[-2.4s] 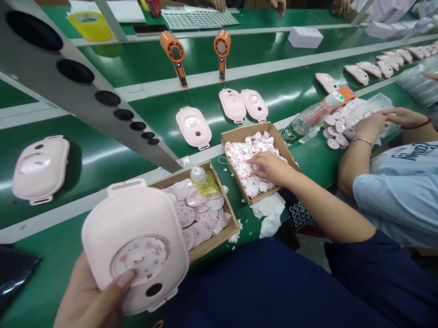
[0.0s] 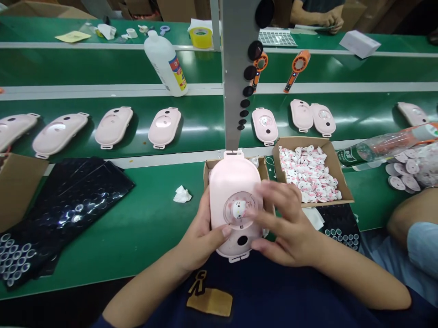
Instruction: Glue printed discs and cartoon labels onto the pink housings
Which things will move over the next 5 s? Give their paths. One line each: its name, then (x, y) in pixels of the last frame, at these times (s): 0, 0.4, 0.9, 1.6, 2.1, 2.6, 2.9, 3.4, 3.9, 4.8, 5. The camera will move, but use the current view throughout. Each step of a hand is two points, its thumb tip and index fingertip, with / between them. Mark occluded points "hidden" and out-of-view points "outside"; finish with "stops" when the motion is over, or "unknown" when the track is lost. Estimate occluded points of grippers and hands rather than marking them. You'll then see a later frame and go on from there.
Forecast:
pink plastic housing: (236, 206) (235, 206) (155, 176) (216, 122) stops
pink plastic housing: (164, 127) (164, 127) (164, 127) (173, 124) (104, 107) (185, 215) (201, 203) (188, 198) (207, 206) (218, 201) (213, 199)
white cartoon label: (238, 210) (241, 217) (154, 186) hidden hidden hidden hidden hidden hidden hidden hidden
pink printed disc: hidden hidden hidden hidden hidden hidden hidden hidden (242, 205) (221, 209) (215, 206)
left hand: (231, 224)/(223, 178) (230, 229)/(221, 185) (177, 184)/(153, 169) (176, 126)/(166, 121) (121, 120)/(94, 110) unknown
right hand: (253, 235)/(248, 205) (249, 220)/(266, 167) (285, 257)/(297, 197) (325, 232)/(318, 212) (310, 233)/(301, 218) (236, 265)/(224, 211) (233, 239)/(220, 211) (232, 199)/(228, 200) (251, 194)/(240, 199) (266, 189)/(256, 183) (255, 171)/(258, 157)

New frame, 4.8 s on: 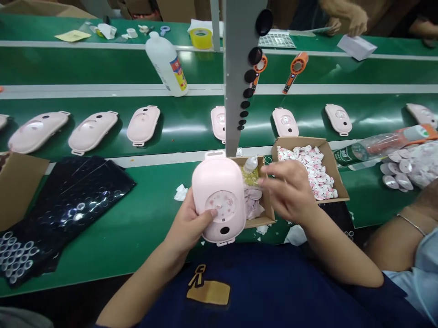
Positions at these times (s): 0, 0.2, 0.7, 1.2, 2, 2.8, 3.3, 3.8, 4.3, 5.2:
pink plastic housing: (219, 199) (214, 197) (220, 202) (228, 205) (230, 205) (233, 206) (177, 198) (156, 199) (187, 199) (232, 200)
pink printed disc: (222, 206) (216, 203) (222, 208) (228, 223) (228, 224) (231, 221) (179, 204) (160, 206) (189, 206) (236, 204)
small clear glue bottle: (251, 165) (252, 164) (270, 182) (264, 219) (265, 220) (264, 222) (293, 178) (244, 167) (257, 164) (257, 164)
left hand: (220, 206)/(210, 183) (216, 203)/(203, 182) (223, 216)/(214, 184) (215, 221)/(215, 189) (217, 221)/(217, 190) (220, 219)/(219, 189) (177, 200)/(173, 181) (158, 201)/(152, 173) unknown
right hand: (265, 187)/(255, 181) (255, 170)/(258, 156) (258, 193)/(261, 173) (274, 220)/(258, 207) (280, 223)/(261, 209) (281, 224)/(264, 214) (289, 186)/(291, 159) (237, 175)/(240, 163) (294, 171)/(288, 169) (264, 215)/(240, 211)

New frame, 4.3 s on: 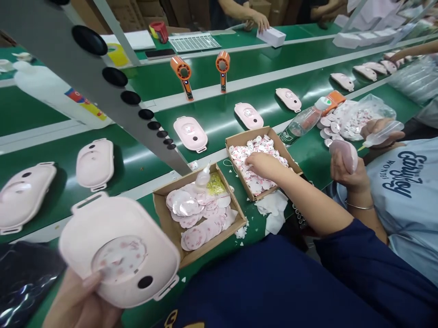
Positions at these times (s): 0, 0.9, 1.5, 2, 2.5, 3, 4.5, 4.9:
pink plastic housing: (117, 263) (177, 240) (174, 245) (170, 243) (164, 251) (165, 247) (139, 153) (139, 153)
pink plastic housing: (94, 163) (94, 163) (94, 163) (94, 163) (94, 163) (94, 163) (121, 150) outside
pink printed disc: (128, 263) (189, 233) (189, 237) (189, 233) (185, 239) (187, 245) hidden hidden
white cartoon label: hidden hidden (183, 237) (182, 237) (182, 238) (185, 246) hidden hidden
right hand: (254, 166)/(248, 165) (212, 236)/(177, 251) (203, 232)/(165, 244) (192, 247)/(179, 242) (193, 246)/(184, 245) (200, 243)/(194, 184) (254, 239)/(241, 212) (219, 247)/(203, 218)

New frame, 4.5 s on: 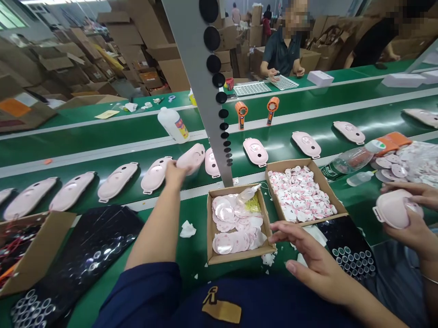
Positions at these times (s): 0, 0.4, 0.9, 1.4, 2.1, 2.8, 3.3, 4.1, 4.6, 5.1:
pink plastic housing: (191, 159) (154, 199) (208, 210) (181, 223) (181, 225) (195, 229) (220, 232) (221, 225) (220, 229) (183, 226)
pink printed disc: hidden hidden hidden hidden hidden hidden (229, 232) (225, 234) (227, 239) (184, 233)
left hand: (187, 161)/(180, 161) (134, 193)/(125, 184) (203, 226)/(206, 210) (187, 232)/(181, 212) (187, 233)/(180, 216) (196, 237)/(195, 212) (222, 243)/(221, 217) (221, 232)/(218, 217) (225, 243)/(218, 223) (189, 236)/(179, 221)
right hand: (288, 261)/(278, 229) (255, 255)/(247, 224) (231, 232)/(224, 213) (226, 247)/(227, 249) (227, 246)/(232, 246) (240, 230)/(234, 233) (247, 250)/(227, 242) (240, 255)/(227, 234) (238, 237)/(242, 194) (267, 198)/(266, 190)

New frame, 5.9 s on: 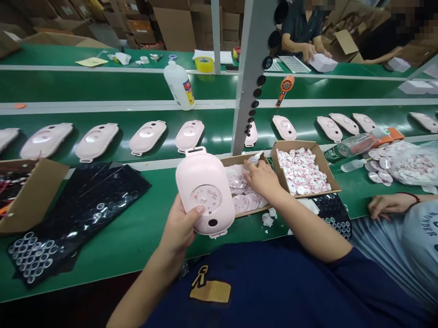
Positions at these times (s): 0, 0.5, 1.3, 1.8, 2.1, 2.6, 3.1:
pink plastic housing: (205, 193) (228, 195) (241, 184) (243, 185) (243, 186) (244, 187) (247, 192)
small clear glue bottle: (253, 162) (289, 182) (286, 197) (281, 199) (284, 201) (288, 204) (293, 203)
pink printed disc: (206, 199) (229, 199) (246, 203) (246, 205) stops
left hand: (207, 203)/(197, 186) (226, 203)/(220, 185) (236, 208)/(233, 182) (238, 210)/(234, 180) (236, 210)/(234, 182) (240, 213)/(234, 188) (246, 209)/(236, 187)
right hand: (246, 173)/(246, 161) (282, 199)/(291, 188) (290, 214)/(279, 200) (291, 214)/(277, 201) (293, 217)/(280, 204) (297, 221)/(282, 208) (297, 222)/(283, 206)

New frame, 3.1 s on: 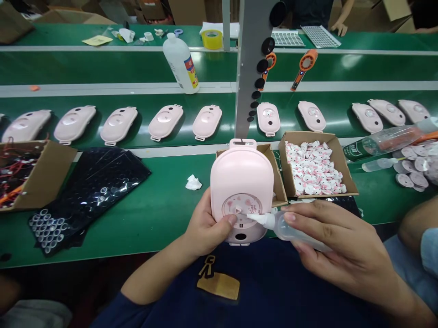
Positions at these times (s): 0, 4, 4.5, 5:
small clear glue bottle: (290, 227) (264, 150) stops
pink printed disc: (242, 210) hidden (240, 198) (242, 193)
right hand: (298, 235)/(280, 218) (298, 176)/(298, 171) (302, 172)/(295, 169) (305, 177)/(298, 174)

